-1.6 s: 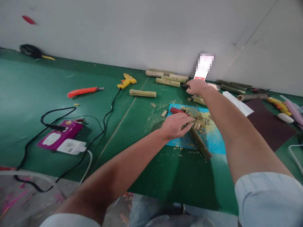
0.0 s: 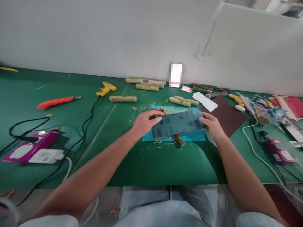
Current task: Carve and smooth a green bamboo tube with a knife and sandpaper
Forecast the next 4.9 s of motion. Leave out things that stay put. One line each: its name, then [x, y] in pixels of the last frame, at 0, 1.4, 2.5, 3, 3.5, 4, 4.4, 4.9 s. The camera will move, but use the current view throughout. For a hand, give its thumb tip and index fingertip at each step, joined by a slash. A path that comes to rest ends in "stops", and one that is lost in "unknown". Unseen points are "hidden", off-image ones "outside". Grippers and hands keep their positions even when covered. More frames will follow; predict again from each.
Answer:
sandpaper strip with teal printed back and maroon grit side: [178, 124] [177, 118] [174, 116] [176, 118] [175, 120] [173, 121] [172, 122] [166, 127]
left hand: [162, 118]/[163, 115] [158, 119]/[158, 112] [159, 121]/[160, 113] [155, 114]/[155, 119] [156, 114]/[153, 108] [155, 113]/[153, 109] [155, 113]/[153, 110] [158, 124]/[154, 114]
right hand: [200, 117]/[197, 113] [192, 123]/[191, 118] [195, 121]/[193, 119] [195, 120]/[197, 124] [194, 120]/[196, 121] [193, 121]/[194, 120] [195, 122]/[193, 120] [166, 132]/[164, 121]

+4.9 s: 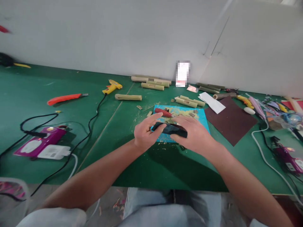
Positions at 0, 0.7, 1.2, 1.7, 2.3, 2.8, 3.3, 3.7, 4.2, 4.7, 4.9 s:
sandpaper strip with teal printed back and maroon grit side: [172, 129] [173, 130] [181, 134] [181, 136] [182, 139] [180, 137] [180, 136] [181, 135] [182, 132] [186, 125] [185, 124]
left hand: [163, 125]/[160, 114] [168, 123]/[165, 117] [167, 123]/[165, 133] [162, 119]/[160, 130] [167, 121]/[162, 131] [172, 124]/[166, 133] [177, 127]/[168, 137] [178, 130]/[169, 140] [183, 133]/[175, 140] [184, 136]/[176, 142] [182, 132]/[176, 138]
right hand: [172, 134]/[171, 123] [173, 127]/[178, 130] [174, 124]/[179, 127] [173, 125]/[178, 127] [172, 122]/[177, 125] [173, 119]/[178, 124] [176, 116]/[180, 121] [180, 114]/[184, 119] [185, 112]/[187, 118] [193, 109]/[194, 115] [193, 109]/[194, 114]

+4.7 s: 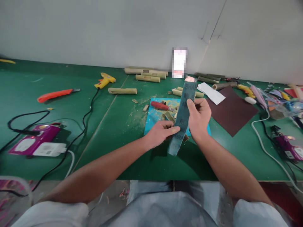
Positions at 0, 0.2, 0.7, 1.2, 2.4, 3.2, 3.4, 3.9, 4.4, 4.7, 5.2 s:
sandpaper strip with teal printed back and maroon grit side: [183, 117] [182, 116] [188, 111] [185, 109] [190, 105] [190, 108] [189, 113] [181, 121] [179, 123] [178, 126] [184, 118]
left hand: [181, 128]/[174, 134] [179, 125]/[173, 131] [187, 140]/[184, 120] [182, 129]/[177, 129] [176, 121]/[175, 132] [175, 125]/[169, 133] [175, 127]/[168, 136] [175, 126]/[168, 134] [174, 124]/[168, 133] [173, 124]/[167, 133] [178, 126]/[168, 136]
right hand: [189, 99]/[191, 105] [190, 99]/[192, 105] [194, 99]/[196, 103] [179, 105]/[174, 109] [177, 108]/[175, 113] [180, 106]/[182, 109] [185, 103]/[187, 108] [177, 108]/[179, 113] [174, 111]/[177, 116] [171, 114]/[177, 120] [179, 106]/[182, 112]

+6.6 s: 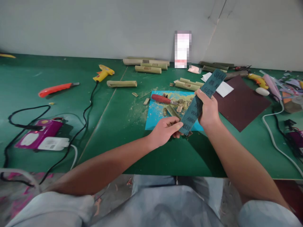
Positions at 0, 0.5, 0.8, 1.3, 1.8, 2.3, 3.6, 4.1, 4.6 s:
sandpaper strip with teal printed back and maroon grit side: [199, 102] [191, 105] [185, 110] [185, 115] [187, 117] [183, 107] [175, 111] [174, 109] [181, 102]
left hand: [184, 123]/[180, 132] [182, 118]/[183, 124] [179, 118]/[177, 126] [180, 120]/[173, 129] [181, 124]/[173, 132] [176, 116]/[176, 111] [166, 107]/[164, 98] [174, 116]/[174, 103] [176, 115]/[177, 114]
right hand: [197, 89]/[198, 95] [183, 98]/[186, 104] [177, 104]/[180, 107] [181, 100]/[186, 104] [191, 92]/[194, 97] [203, 87]/[187, 96] [184, 98]/[176, 101] [177, 104]/[177, 103] [184, 99]/[183, 103]

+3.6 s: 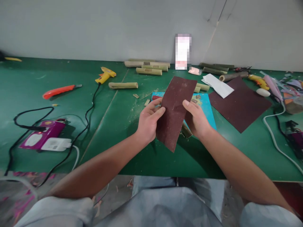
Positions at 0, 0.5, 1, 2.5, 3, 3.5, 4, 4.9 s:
sandpaper strip with teal printed back and maroon grit side: [175, 112] [174, 110] [181, 104] [195, 101] [187, 83] [172, 81] [168, 87] [167, 100]
left hand: [166, 108]/[165, 99] [174, 117]/[174, 105] [176, 116]/[178, 116] [174, 118]/[172, 119] [170, 113]/[172, 108] [166, 108]/[165, 112] [168, 111]/[167, 122] [169, 114]/[168, 126]
right hand: [184, 100]/[176, 102] [177, 105]/[177, 104] [183, 101]/[183, 104] [209, 88]/[204, 91] [185, 99]/[181, 99] [170, 112]/[170, 115] [171, 111]/[171, 118] [171, 110]/[171, 118]

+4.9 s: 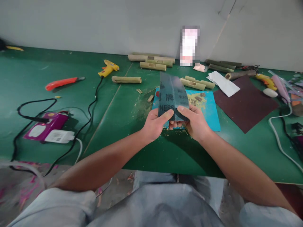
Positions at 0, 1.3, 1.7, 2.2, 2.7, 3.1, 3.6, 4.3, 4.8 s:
sandpaper strip with teal printed back and maroon grit side: [173, 96] [172, 101] [172, 99] [172, 97] [170, 93] [175, 105] [174, 99] [176, 108] [175, 102]
left hand: [174, 111]/[172, 123] [175, 109]/[174, 116] [175, 109]/[172, 117] [174, 109]/[172, 119] [174, 108]/[169, 123] [177, 115]/[174, 118] [175, 109]/[176, 111] [176, 112]/[174, 116] [175, 110]/[172, 116]
right hand: [177, 107]/[177, 115] [176, 108]/[176, 111] [176, 107]/[176, 110] [177, 108]/[177, 116] [178, 108]/[181, 120] [181, 104]/[179, 108] [178, 107]/[177, 109] [180, 107]/[179, 109] [178, 110]/[177, 111]

